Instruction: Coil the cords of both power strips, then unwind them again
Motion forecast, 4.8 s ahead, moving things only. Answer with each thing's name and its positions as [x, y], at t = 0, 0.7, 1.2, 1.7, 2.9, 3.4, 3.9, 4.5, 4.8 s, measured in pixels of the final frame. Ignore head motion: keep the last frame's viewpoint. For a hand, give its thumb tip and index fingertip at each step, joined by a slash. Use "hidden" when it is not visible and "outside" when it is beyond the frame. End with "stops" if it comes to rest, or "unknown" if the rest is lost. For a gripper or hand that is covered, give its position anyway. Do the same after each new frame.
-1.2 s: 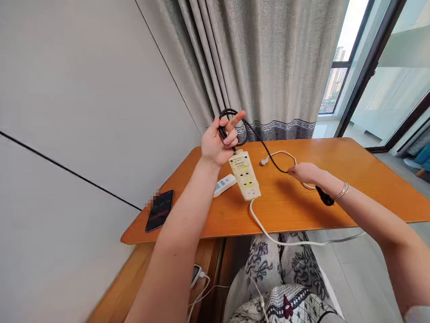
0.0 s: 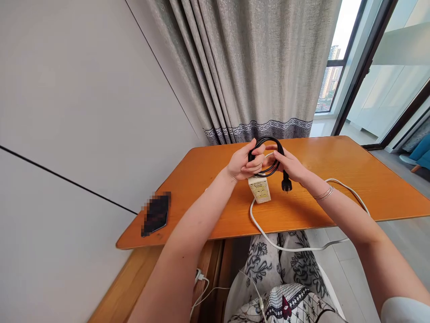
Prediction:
cream power strip with black cord: [259, 188] [260, 183] [265, 193] [280, 161] [284, 157] [283, 158] [289, 150] [320, 146] [319, 146]
left hand: [254, 139]/[251, 153] [266, 146]/[264, 154] [272, 174]/[273, 166] [268, 166]/[274, 155] [278, 168]/[272, 158] [283, 174]/[265, 157] [289, 168]/[269, 152] [252, 176]/[252, 172] [247, 178]/[253, 177]
right hand: [271, 151]/[265, 151] [286, 140]/[283, 151] [290, 140]/[290, 150] [286, 149]/[286, 155] [282, 157]/[282, 161] [291, 153]/[281, 157] [286, 155]/[289, 153] [321, 147]/[319, 149] [322, 147]/[323, 147]

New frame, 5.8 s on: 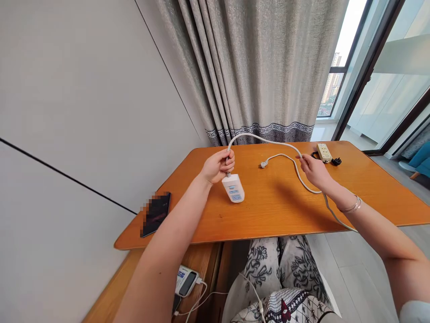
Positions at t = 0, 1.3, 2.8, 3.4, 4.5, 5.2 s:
white power strip with blue sockets and white cord: [233, 188] [265, 192] [263, 204] [259, 178] [268, 198] [264, 190]
left hand: [232, 151]/[230, 157] [233, 144]/[235, 154] [257, 154]/[258, 167] [229, 134]/[236, 146] [231, 142]/[237, 154] [230, 141]/[239, 150]
right hand: [295, 163]/[292, 166] [287, 192]/[281, 176] [286, 161]/[280, 164] [283, 187]/[281, 186] [285, 170]/[281, 177] [288, 177]/[282, 170]

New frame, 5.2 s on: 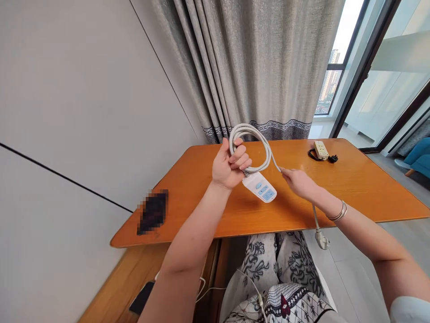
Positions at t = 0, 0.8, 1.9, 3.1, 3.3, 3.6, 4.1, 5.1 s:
white power strip with blue sockets and white cord: [259, 187] [264, 184] [261, 207] [287, 186] [288, 187] [285, 175] [290, 177] hidden
left hand: [225, 138]/[234, 147] [236, 137]/[244, 148] [263, 154]/[267, 171] [280, 189]/[274, 170] [281, 189]/[270, 160] [281, 173]/[270, 164] [281, 176]/[270, 167] [265, 185]/[267, 182]
right hand: [284, 174]/[278, 168] [282, 185]/[280, 186] [283, 164]/[279, 165] [292, 158]/[295, 166] [288, 159]/[291, 168] [298, 159]/[281, 168] [298, 171]/[302, 172] unknown

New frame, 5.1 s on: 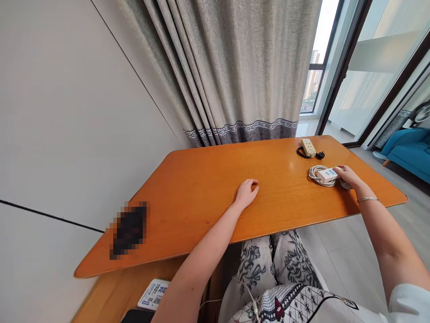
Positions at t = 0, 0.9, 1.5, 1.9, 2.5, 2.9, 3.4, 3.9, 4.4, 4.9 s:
white power strip with blue sockets and white cord: hidden [333, 175] [333, 175] [333, 175] [329, 176] [317, 177] [277, 176] [316, 166] [348, 172] [339, 169]
left hand: [257, 187]/[258, 184] [257, 188]/[260, 186] [258, 189]/[261, 188] [259, 189]/[261, 188] [259, 190]/[262, 189] [261, 189]/[264, 188] [292, 206]/[295, 188] [243, 177]/[233, 163] [190, 166]/[187, 162] [205, 167]/[205, 171]

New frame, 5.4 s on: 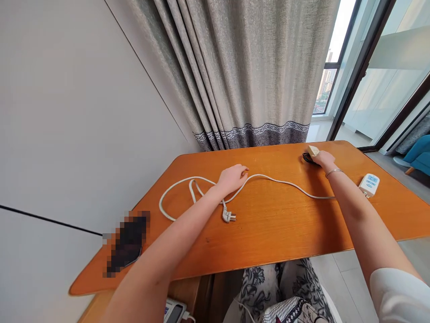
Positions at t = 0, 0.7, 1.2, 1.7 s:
cream power strip with black cord: [314, 153] [375, 96] [378, 161] [353, 170]
left hand: [245, 174]/[248, 172] [262, 152]/[250, 126] [219, 138]/[223, 140] [227, 175]/[222, 179]
right hand: [308, 156]/[315, 157] [372, 101]/[351, 104] [368, 159]/[372, 161] [348, 173]/[356, 169]

